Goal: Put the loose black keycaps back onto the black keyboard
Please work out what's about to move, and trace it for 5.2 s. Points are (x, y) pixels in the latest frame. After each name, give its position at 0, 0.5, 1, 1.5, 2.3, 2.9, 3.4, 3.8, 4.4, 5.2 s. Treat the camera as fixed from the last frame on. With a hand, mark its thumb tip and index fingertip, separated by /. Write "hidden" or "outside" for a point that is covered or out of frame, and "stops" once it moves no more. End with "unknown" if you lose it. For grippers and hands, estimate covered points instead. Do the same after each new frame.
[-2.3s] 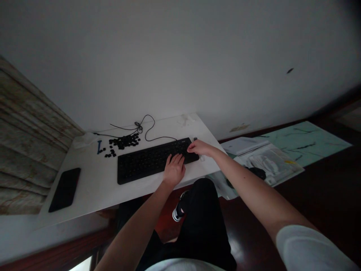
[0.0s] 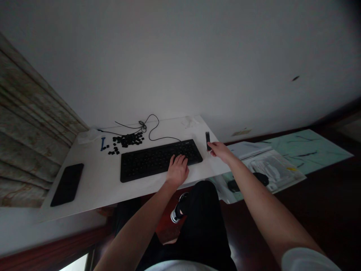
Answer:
black keycap puller tool: (208, 141) (204, 144) (199, 144) (198, 144) (201, 145) (204, 146) (207, 149) (204, 149) (204, 137) (203, 147)
left hand: (187, 167)/(188, 160) (187, 167)/(189, 160) (190, 166)/(189, 159) (189, 156)/(189, 157) (188, 159)/(189, 157) stops
right hand: (206, 143)/(207, 150) (199, 148)/(200, 148) (196, 150)/(194, 146) (193, 154)/(192, 148) (195, 153)/(195, 150) (196, 151)/(197, 150) (198, 152)/(199, 152) (196, 153)/(197, 152) (196, 145)/(197, 142) (195, 153)/(196, 151)

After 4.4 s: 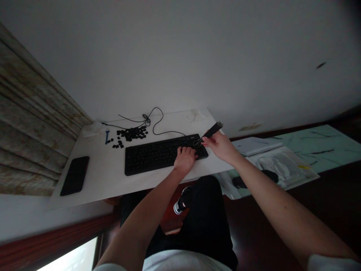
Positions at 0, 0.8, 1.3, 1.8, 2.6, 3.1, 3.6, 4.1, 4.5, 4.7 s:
black keycap puller tool: (212, 132) (210, 142) (212, 143) (205, 143) (212, 136) (224, 133) (213, 135) (210, 136) stops
black keycap: hidden hidden hidden (196, 154) (184, 140) (157, 126) hidden hidden hidden hidden
left hand: (197, 157)/(194, 153) (196, 156)/(195, 153) (197, 157)/(195, 154) (197, 157)/(194, 154) (183, 144)/(186, 143) (156, 129)/(159, 129) (134, 139)/(133, 137) (134, 143)/(132, 143) (133, 140)/(133, 139) (130, 136)/(131, 136)
right hand: (202, 140)/(204, 137) (200, 148)/(201, 146) (203, 147)/(204, 147) (198, 150)/(197, 147) (202, 138)/(204, 137) (215, 136)/(215, 137) (209, 139)/(212, 140) (208, 140)/(213, 139) (210, 138)/(214, 139) (212, 137)/(215, 139)

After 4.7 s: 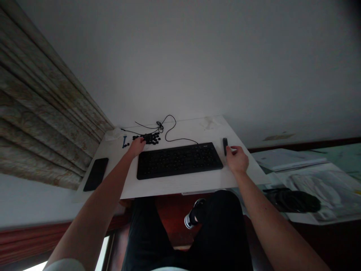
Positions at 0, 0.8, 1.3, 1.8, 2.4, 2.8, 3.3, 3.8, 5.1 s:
black keycap: hidden (148, 144) (206, 167) (212, 172) (209, 163) (208, 163) (226, 159) hidden (207, 165)
left hand: (144, 142)/(145, 142) (150, 147)/(149, 149) (204, 167)/(204, 170) (211, 172)/(211, 176) (197, 168)/(200, 165) (197, 169)/(200, 165) (197, 168)/(200, 164) (200, 161)/(205, 154) (206, 163)/(206, 164)
right hand: (227, 147)/(230, 149) (231, 146)/(231, 148) (210, 171)/(207, 166) (214, 172)/(212, 174) (210, 163)/(208, 165) (209, 163)/(209, 165) (223, 159)/(221, 159) (204, 164)/(201, 161) (207, 170)/(207, 161)

